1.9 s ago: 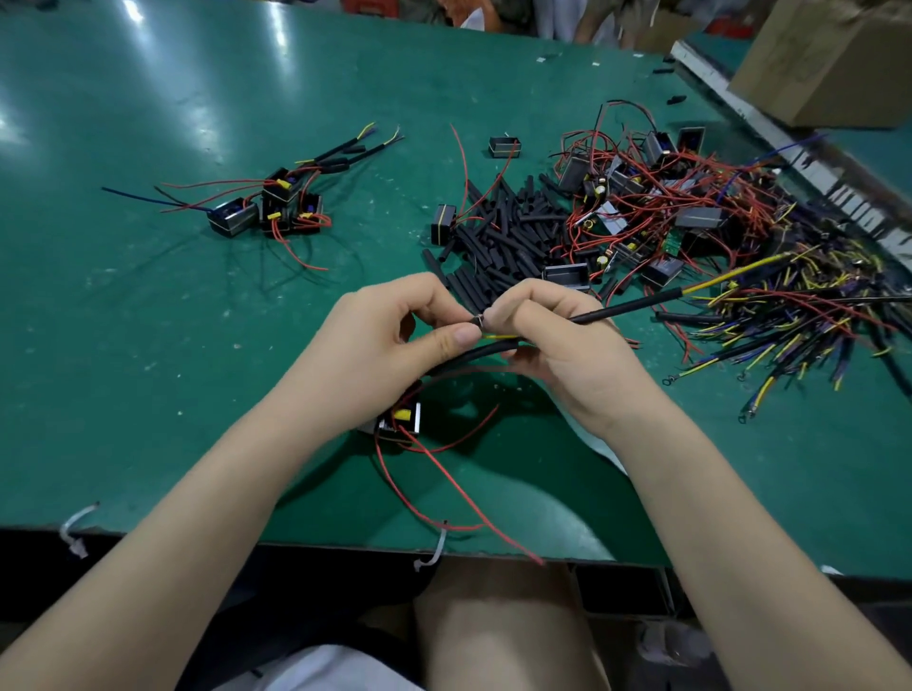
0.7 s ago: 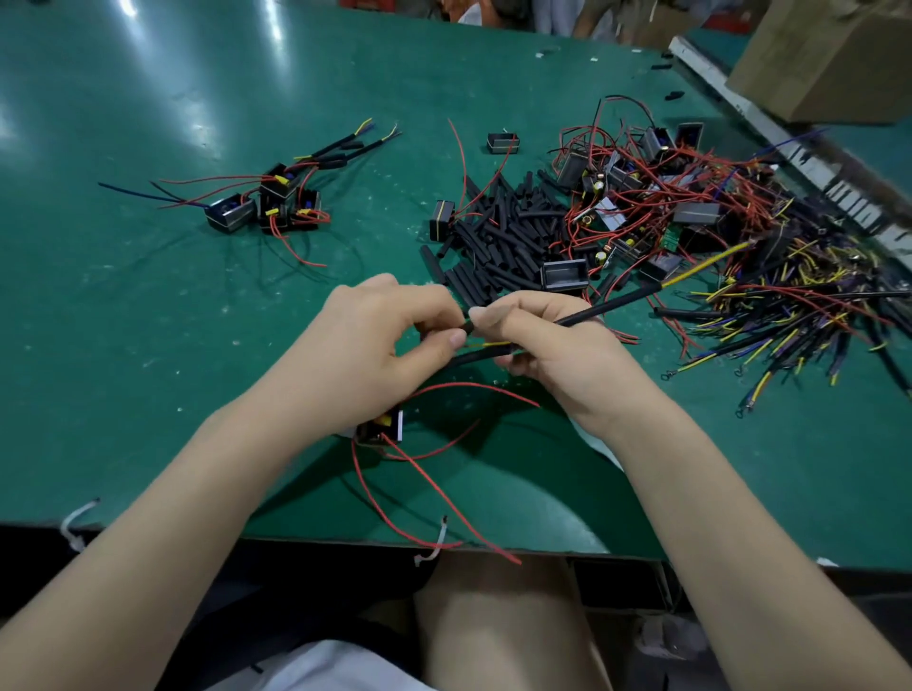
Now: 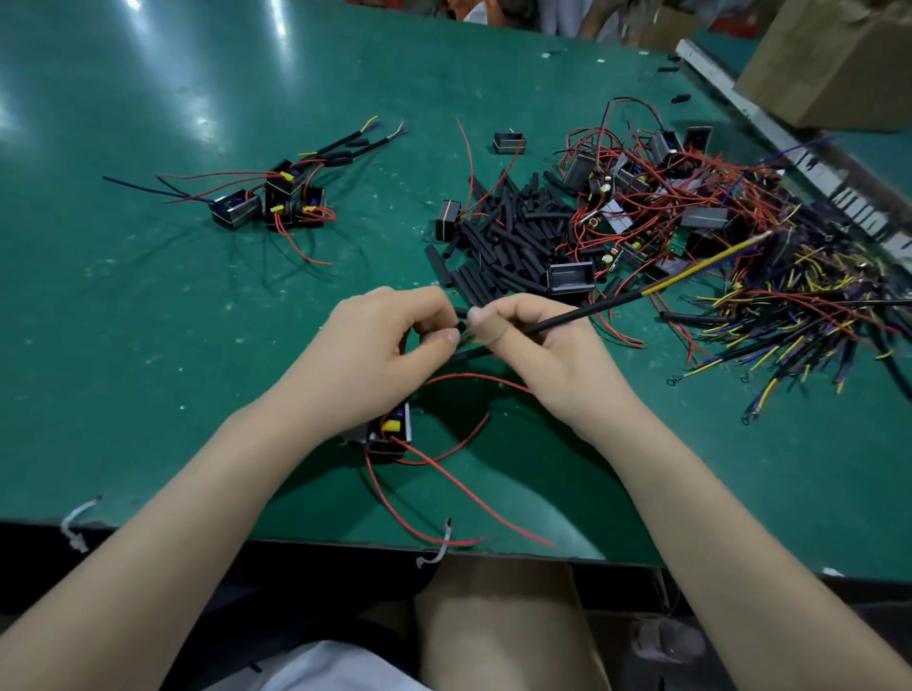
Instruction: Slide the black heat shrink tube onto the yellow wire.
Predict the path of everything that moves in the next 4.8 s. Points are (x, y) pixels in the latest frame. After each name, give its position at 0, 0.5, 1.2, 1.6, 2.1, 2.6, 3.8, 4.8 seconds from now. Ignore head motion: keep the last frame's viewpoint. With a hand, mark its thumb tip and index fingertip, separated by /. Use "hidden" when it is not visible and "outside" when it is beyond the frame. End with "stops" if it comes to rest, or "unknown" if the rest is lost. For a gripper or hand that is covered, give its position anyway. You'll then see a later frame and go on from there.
black module assembly with red leads and sleeved yellow wires: (388, 429) (372, 428) (390, 426) (389, 420) (392, 421) (394, 421) (403, 414) (411, 397)
black heat shrink tube: hidden (463, 348) hidden hidden hidden hidden hidden (482, 307)
left hand: (459, 331)/(452, 338) (468, 349)/(457, 346) (476, 328)/(473, 327) (478, 322)/(477, 323) (484, 328)/(476, 322) (487, 322)/(474, 321) (511, 320)/(500, 316) (468, 329)/(453, 354)
right hand: (468, 311)/(467, 334) (468, 340)/(468, 368) (490, 317)/(472, 323) (490, 315)/(474, 324) (490, 313)/(478, 320) (483, 316)/(484, 325) (509, 318)/(495, 325) (510, 293)/(503, 305)

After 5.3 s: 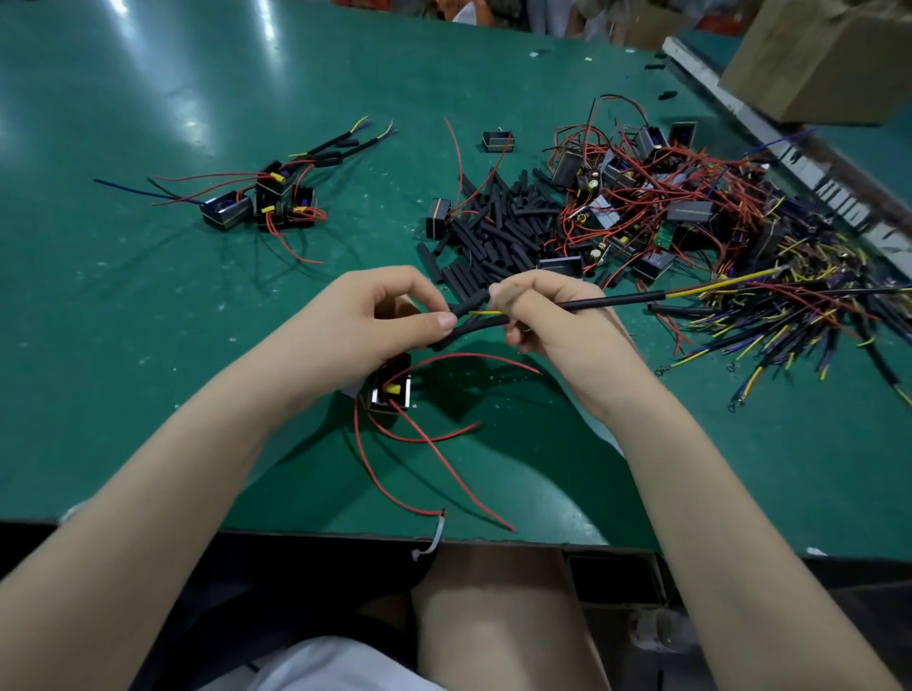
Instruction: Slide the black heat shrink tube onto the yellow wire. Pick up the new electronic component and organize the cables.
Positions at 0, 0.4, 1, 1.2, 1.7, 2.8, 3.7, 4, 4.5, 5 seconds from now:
black module assembly with red leads and sleeved yellow wires: (388, 388) (404, 370) (363, 372) (364, 379) (371, 384) (367, 406) (372, 396) (359, 356) (287, 139) (292, 174)
black heat shrink tube: (470, 302) (481, 283) (463, 310) (465, 312) (467, 299) (470, 323) (460, 298) (430, 250) (311, 49) (333, 108)
left hand: (465, 314)/(451, 322) (464, 293)/(460, 303) (449, 305)/(464, 301) (446, 309)/(463, 309) (443, 306)/(461, 303) (459, 324)/(488, 310) (449, 298)/(430, 349) (419, 249)/(410, 308) (318, 81)/(325, 90) (324, 116)/(321, 153)
right hand: (492, 293)/(484, 306) (499, 276)/(499, 296) (481, 298)/(490, 326) (480, 306)/(480, 329) (482, 289)/(484, 314) (481, 292)/(483, 334) (524, 242)/(529, 295) (504, 263)/(495, 275) (467, 293)/(467, 294) (450, 309)/(452, 315)

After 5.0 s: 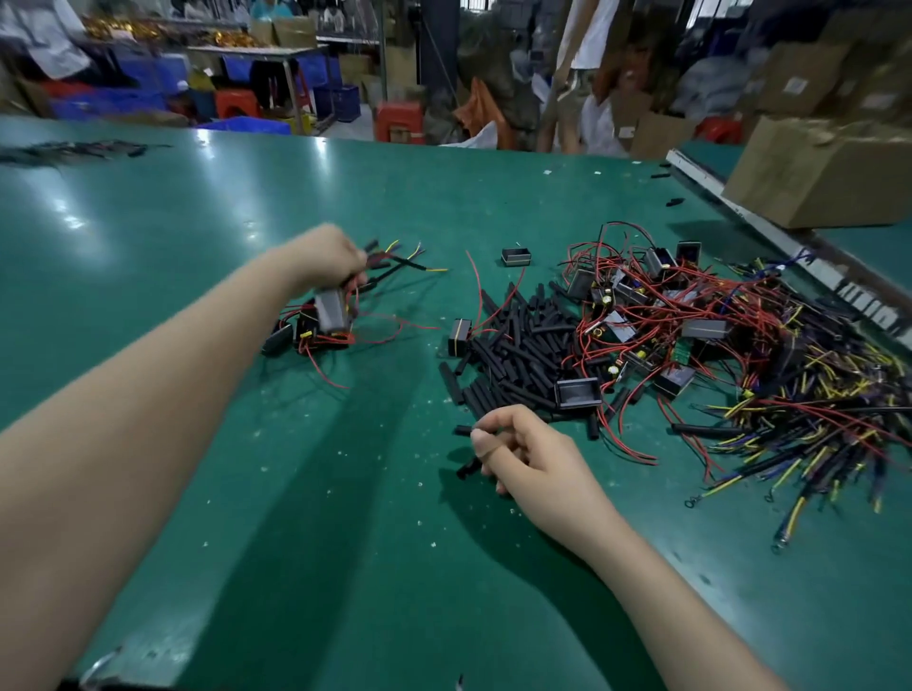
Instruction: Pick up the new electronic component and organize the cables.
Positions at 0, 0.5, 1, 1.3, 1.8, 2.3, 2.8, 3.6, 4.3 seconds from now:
gray module with blue and purple wires: (704, 329) (704, 329) (704, 329) (704, 329) (704, 329) (727, 297) (778, 248) (580, 401) (570, 407)
black module with red wires: (660, 262) (660, 262) (660, 262) (660, 262) (660, 262) (660, 262) (660, 262) (660, 262) (686, 222)
left hand: (362, 253)/(358, 283) (395, 275)/(400, 255) (504, 368)/(519, 338) (498, 365)/(510, 335) (496, 365)/(511, 338) (490, 365)/(508, 336) (497, 364)/(517, 343) (580, 410)/(585, 376) (541, 371)/(559, 358)
right hand: (473, 432)/(475, 438) (474, 436)/(476, 439) (579, 383)/(579, 373) (719, 362)/(716, 333) (721, 367)/(706, 361) (717, 302)/(747, 287) (789, 234)/(779, 243) (668, 303)/(650, 293) (680, 231)/(707, 227)

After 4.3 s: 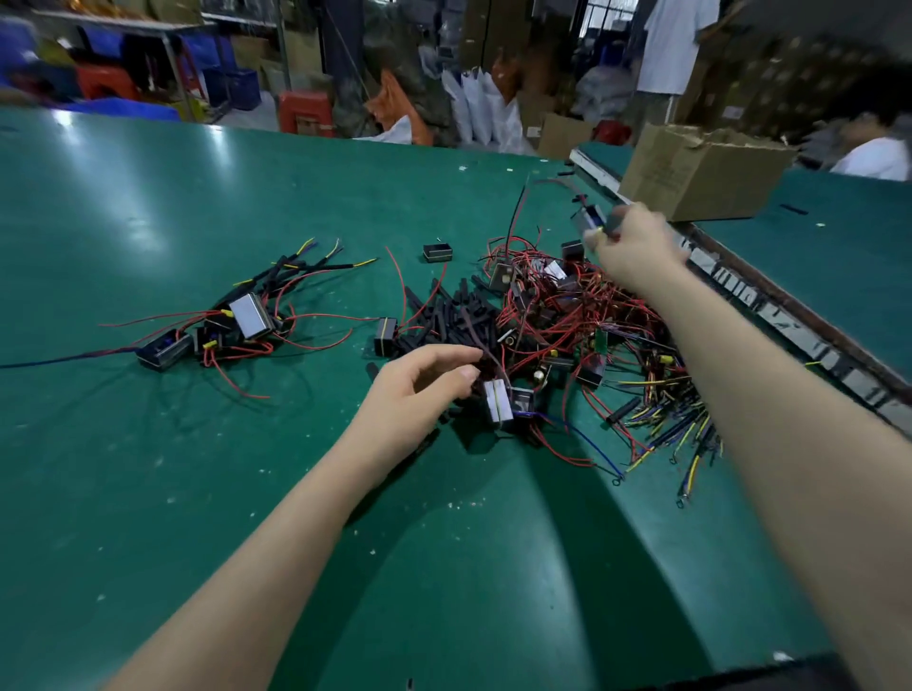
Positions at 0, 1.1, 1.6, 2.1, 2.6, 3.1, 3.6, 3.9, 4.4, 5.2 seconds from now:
gray module with blue and purple wires: (499, 400) (513, 394) (554, 397) stops
black module with red wires: (590, 219) (386, 472) (368, 467) (354, 463) (343, 459) (339, 460) hidden hidden hidden hidden
small black rectangular casing: (437, 252) (437, 252) (437, 252) (437, 252) (437, 252) (437, 252) (437, 252) (437, 252) (442, 254) (412, 318)
small green circuit board with red wires: hidden hidden (513, 339) (447, 312) (469, 339) (462, 371) (455, 362) (454, 363) (458, 364) (469, 329)
left hand: (469, 368)/(485, 354) (427, 335)/(437, 399) (432, 384)/(465, 386) (388, 359)/(387, 310) (357, 329)/(355, 319) (401, 264)/(396, 260) (436, 259)/(433, 254) (430, 263)/(426, 256) (457, 259)/(442, 245) (371, 245)/(440, 290)
right hand: (586, 227)/(608, 223) (501, 398)/(529, 385) (520, 350)/(533, 319) (447, 319)/(451, 344) (456, 349)/(482, 366) (433, 356)/(464, 386) (447, 345)/(468, 380) (443, 350)/(464, 383) (442, 351)/(465, 383) (488, 326)/(476, 352)

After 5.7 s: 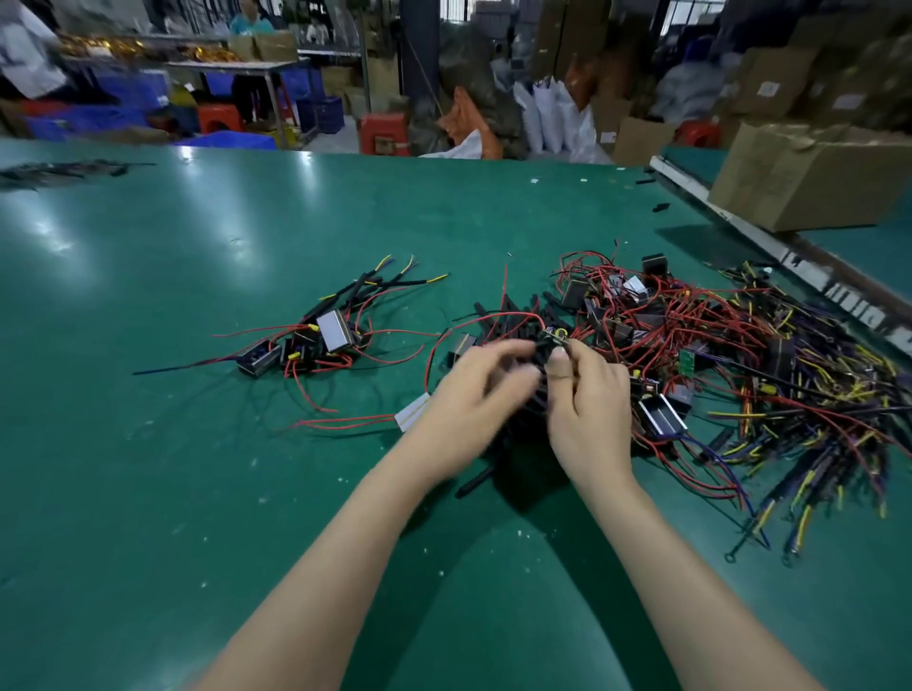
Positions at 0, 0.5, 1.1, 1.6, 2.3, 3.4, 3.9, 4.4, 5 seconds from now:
black module with red wires: (413, 413) hidden hidden hidden hidden hidden hidden (431, 389) (420, 422)
small black rectangular casing: (522, 365) (504, 363) (523, 363) (520, 365) (500, 355) (472, 363) (498, 360) (510, 398) (532, 401)
small green circuit board with red wires: (553, 339) (548, 330) (546, 328) (571, 322) (503, 357) hidden hidden hidden hidden
left hand: (531, 365)/(531, 345) (497, 345)/(517, 332) (524, 365)/(539, 338) (540, 371)/(540, 336) (489, 344)/(504, 339) (473, 366)/(469, 340) (494, 361)/(488, 335) (507, 361)/(527, 335) (527, 365)/(526, 331)
right hand: (560, 352)/(556, 353) (506, 363)/(531, 340) (518, 381)/(522, 344) (583, 322)/(550, 326) (514, 359)/(512, 348) (498, 369)/(507, 355) (529, 349)/(525, 345) (518, 377)/(510, 366) (519, 375)/(502, 359)

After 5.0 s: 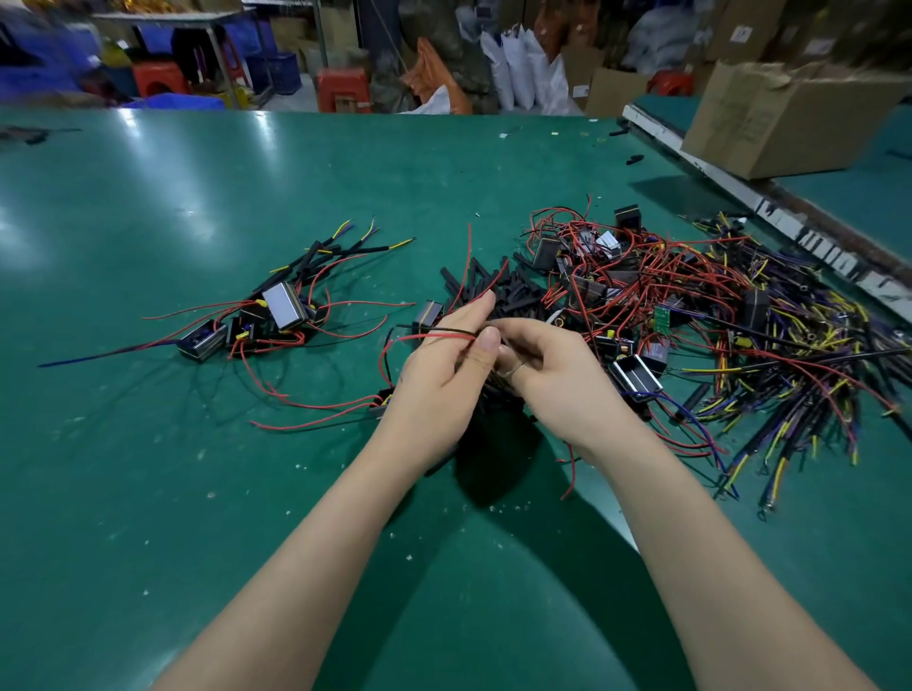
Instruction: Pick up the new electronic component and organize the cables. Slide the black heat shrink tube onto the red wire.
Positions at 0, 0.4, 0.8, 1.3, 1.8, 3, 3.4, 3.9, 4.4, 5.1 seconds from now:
black module with red wires: (385, 400) hidden hidden hidden (467, 316) (457, 431) (470, 431) (456, 462) (461, 456) (469, 447)
small black rectangular casing: (504, 370) (519, 332) (464, 350) (474, 360) (484, 371) (488, 439) (500, 439) (484, 464) (494, 461) (500, 464)
small green circuit board with red wires: hidden hidden (465, 360) (472, 367) (479, 374) (480, 439) (490, 440) (475, 467) (485, 463) (492, 465)
left hand: (495, 333)/(494, 296) (459, 297)/(488, 306) (415, 275)/(434, 319) (499, 351)/(475, 385) (428, 283)/(461, 259) (500, 324)/(486, 318) (505, 331)/(518, 336) (523, 360)/(535, 382) (515, 347)/(539, 379) (515, 349)/(532, 356)
right hand: (489, 345)/(469, 328) (520, 326)/(502, 313) (521, 292)/(480, 303) (500, 321)/(477, 317) (609, 260)/(585, 255) (525, 305)/(513, 295) (520, 310)/(521, 311) (504, 326)/(497, 325) (510, 327)/(506, 320) (540, 292)/(524, 295)

